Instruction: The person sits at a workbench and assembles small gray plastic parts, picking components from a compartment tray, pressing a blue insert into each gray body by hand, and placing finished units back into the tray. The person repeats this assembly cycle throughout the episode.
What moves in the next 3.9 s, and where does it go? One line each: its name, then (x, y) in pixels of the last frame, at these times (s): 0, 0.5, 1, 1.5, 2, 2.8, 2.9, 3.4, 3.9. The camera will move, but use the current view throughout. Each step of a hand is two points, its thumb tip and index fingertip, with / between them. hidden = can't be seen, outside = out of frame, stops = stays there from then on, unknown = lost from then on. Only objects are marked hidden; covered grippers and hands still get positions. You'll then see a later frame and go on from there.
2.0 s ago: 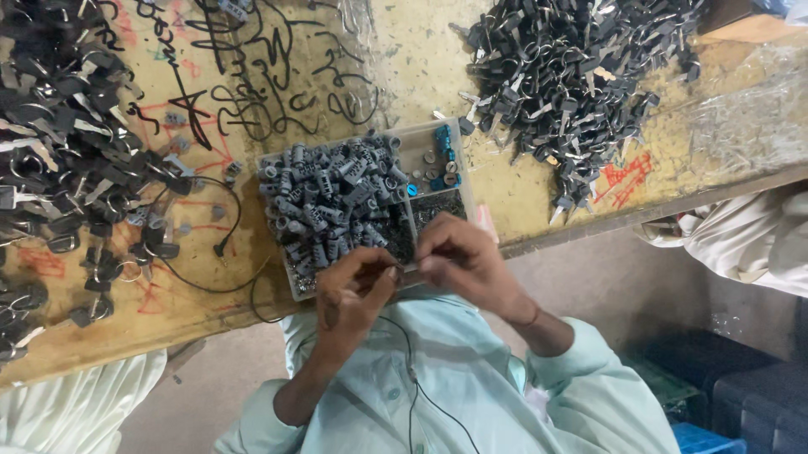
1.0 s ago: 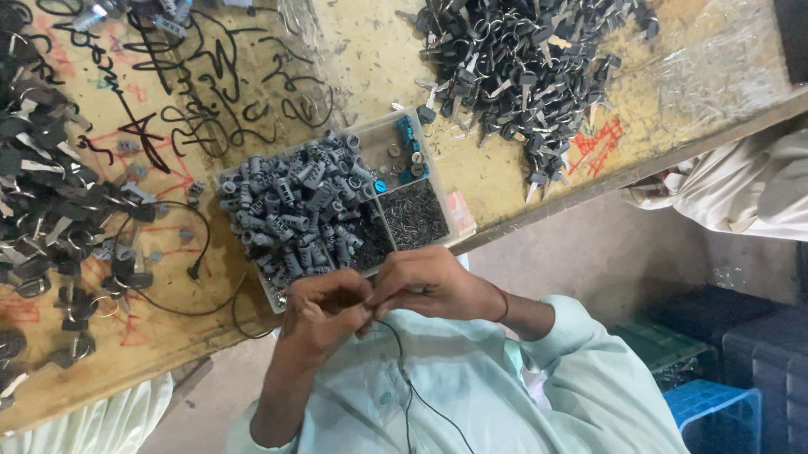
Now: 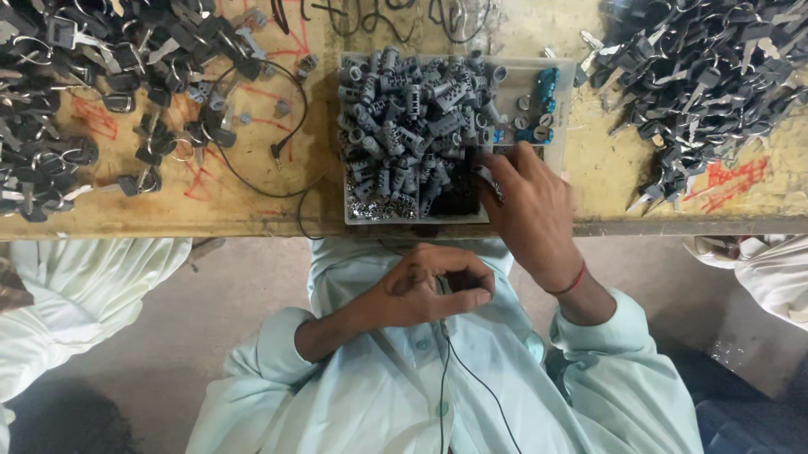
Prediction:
gray plastic lock cylinder: hidden (460, 221) (443, 227) (449, 249) (443, 242) (434, 236) stops
left hand: (483, 300)/(484, 290) (435, 239)/(441, 236) (434, 237)/(430, 238) (433, 252)/(427, 252) (428, 243)/(426, 243) (414, 237)/(415, 221) (415, 238)/(417, 222) (421, 239)/(419, 221) (413, 243)/(416, 223)
right hand: (479, 184)/(481, 162) (469, 243)/(460, 201) (486, 248)/(461, 223) (471, 255)/(462, 242) (480, 255)/(465, 239) (435, 263)/(439, 224) (433, 263)/(439, 222) (440, 257)/(450, 221) (444, 261)/(449, 223)

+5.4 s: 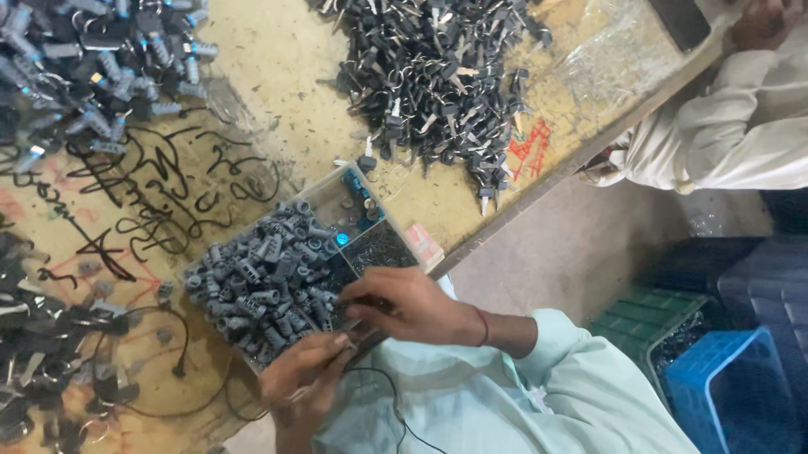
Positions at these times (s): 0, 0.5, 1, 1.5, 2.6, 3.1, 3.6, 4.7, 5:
gray plastic lock cylinder: (350, 340) (365, 328) (365, 325) (363, 314) (355, 322) (362, 320) (367, 324) (363, 321) (360, 318)
blue lock cap: hidden hidden hidden (363, 300) (445, 208) (411, 271) (371, 321) stops
left hand: (348, 351)/(341, 340) (366, 341)/(359, 331) (367, 334)/(358, 324) (354, 340)/(363, 311) (352, 343)/(355, 325) (360, 340)/(361, 325) (367, 358)/(369, 331) (368, 324)/(360, 306) (363, 323)/(355, 307)
right hand: (355, 314)/(347, 297) (420, 198)/(414, 186) (345, 193)/(349, 189) (373, 300)/(354, 289) (449, 225)/(451, 198) (411, 278)/(413, 257) (377, 317)/(374, 314) (448, 179)/(435, 175) (389, 149)/(362, 144)

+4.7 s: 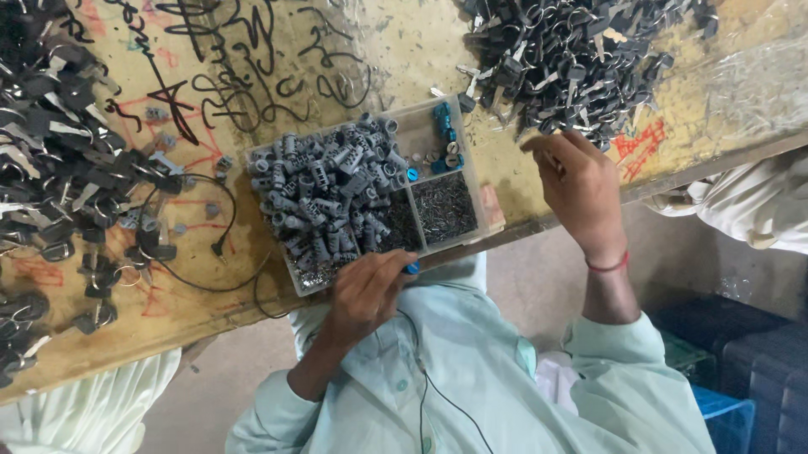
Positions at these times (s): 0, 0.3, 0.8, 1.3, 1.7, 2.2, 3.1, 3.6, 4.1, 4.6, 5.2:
gray plastic lock cylinder: (405, 269) (402, 264) (401, 267) (377, 278) (392, 284) (405, 296) (523, 156) (508, 136) stops
blue lock cap: (412, 269) (408, 264) (407, 268) (384, 279) (397, 283) (411, 297) (522, 163) (511, 144) stops
pair of black-headed keys on a ring: (468, 96) (474, 85) (547, 122) (456, 280) (424, 283) (421, 284) (528, 194) (517, 169) stops
left hand: (406, 272)/(408, 253) (401, 269)/(402, 252) (403, 272)/(405, 256) (383, 281)/(378, 264) (389, 290)/(391, 271) (403, 305)/(404, 282) (405, 277)/(391, 235) (331, 294)/(327, 283) (333, 283)/(324, 280) (326, 285)/(326, 271) (377, 280)/(375, 265)
right hand: (541, 155)/(530, 146) (489, 101)/(465, 85) (550, 135)/(566, 129) (462, 272)/(440, 280) (435, 295)/(403, 267) (460, 291)/(409, 258) (506, 189)/(517, 148) (415, 263)/(414, 251) (415, 247)/(405, 233) (406, 252)/(404, 237) (407, 259)/(409, 254)

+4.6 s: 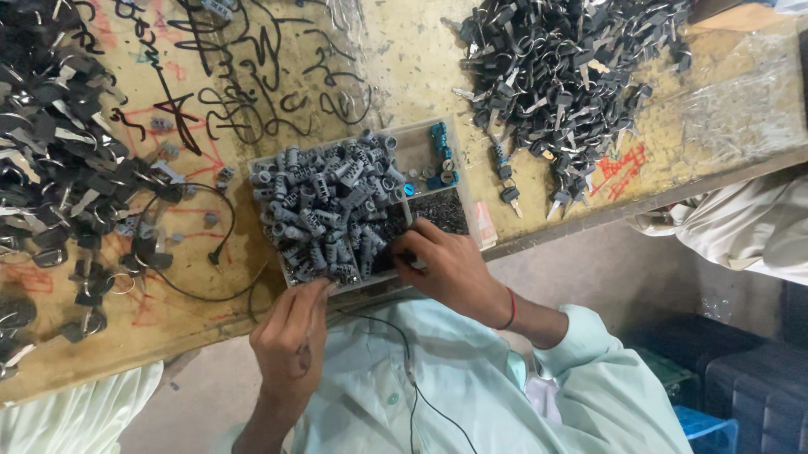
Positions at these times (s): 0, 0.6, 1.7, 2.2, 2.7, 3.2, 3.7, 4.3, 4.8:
left hand: (321, 297)/(322, 282) (373, 292)/(371, 277) (379, 284)/(377, 273) (379, 296)/(382, 292) (384, 283)/(386, 274) (381, 287)/(382, 274) (378, 300)/(382, 297) (395, 307)/(398, 304) (408, 301)/(411, 297)
right hand: (400, 265)/(400, 250) (402, 272)/(404, 267) (395, 294)/(399, 274) (447, 237)/(447, 227) (423, 266)/(424, 258) (402, 294)/(404, 290) (397, 308)/(390, 298) (449, 223)/(449, 212) (418, 177)/(421, 167)

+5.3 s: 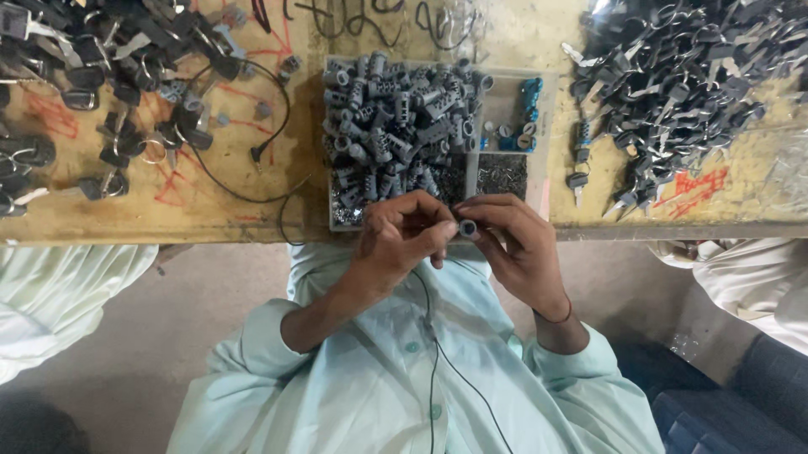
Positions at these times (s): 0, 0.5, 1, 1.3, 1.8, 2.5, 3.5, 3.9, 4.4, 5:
gray plastic lock cylinder: (583, 132) (583, 132) (583, 132) (583, 132) (583, 132) (583, 132) (501, 195) (472, 190) (456, 215) hidden
pair of black-headed keys on a ring: (578, 172) (578, 172) (578, 172) (578, 172) (578, 172) (578, 172) (503, 217) (468, 214) (454, 243) hidden
gray plastic lock cylinder: (467, 228) (450, 239) (453, 252) (462, 261) (471, 230) (454, 243) (455, 241) (443, 226) (437, 248) hidden
blue lock cap: hidden hidden (507, 147) (497, 179) (481, 229) (459, 244) (466, 244) (451, 226) (445, 249) hidden
left hand: (451, 226)/(451, 225) (442, 242)/(433, 242) (450, 257)/(449, 241) (455, 271)/(459, 257) (450, 258)/(462, 244) (446, 244)/(462, 227) (454, 249)/(459, 225) (440, 240)/(445, 215) (442, 258)/(444, 230) (353, 239)/(358, 220)
right hand: (474, 234)/(470, 217) (471, 240)/(459, 228) (498, 197)/(493, 189) (506, 130)/(519, 123) (494, 233)/(487, 216) (452, 241)/(452, 214) (485, 226)/(521, 216) (459, 242)/(482, 213) (438, 277)/(462, 221) (448, 220)/(456, 209)

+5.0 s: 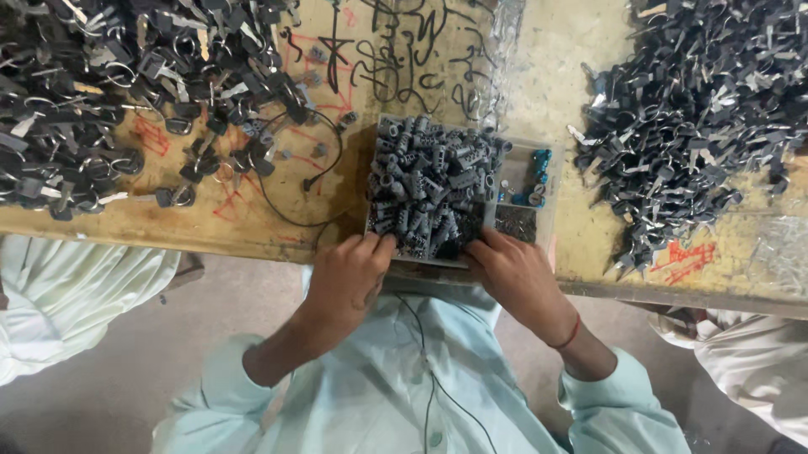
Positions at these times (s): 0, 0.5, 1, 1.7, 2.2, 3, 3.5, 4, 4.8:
left hand: (377, 270)/(385, 252) (374, 264)/(383, 254) (405, 260)/(402, 251) (460, 269)/(467, 255) (462, 284)/(480, 271) (452, 290)/(454, 287) (464, 283)/(464, 276) (464, 267)/(471, 265) (457, 302)/(460, 303)
right hand: (464, 262)/(472, 253) (471, 254)/(468, 244) (490, 251)/(489, 245) (480, 275)/(480, 268) (477, 283)/(476, 280) (510, 256)/(520, 246) (509, 256)/(516, 252) (478, 278)/(483, 269) (457, 253)/(467, 230)

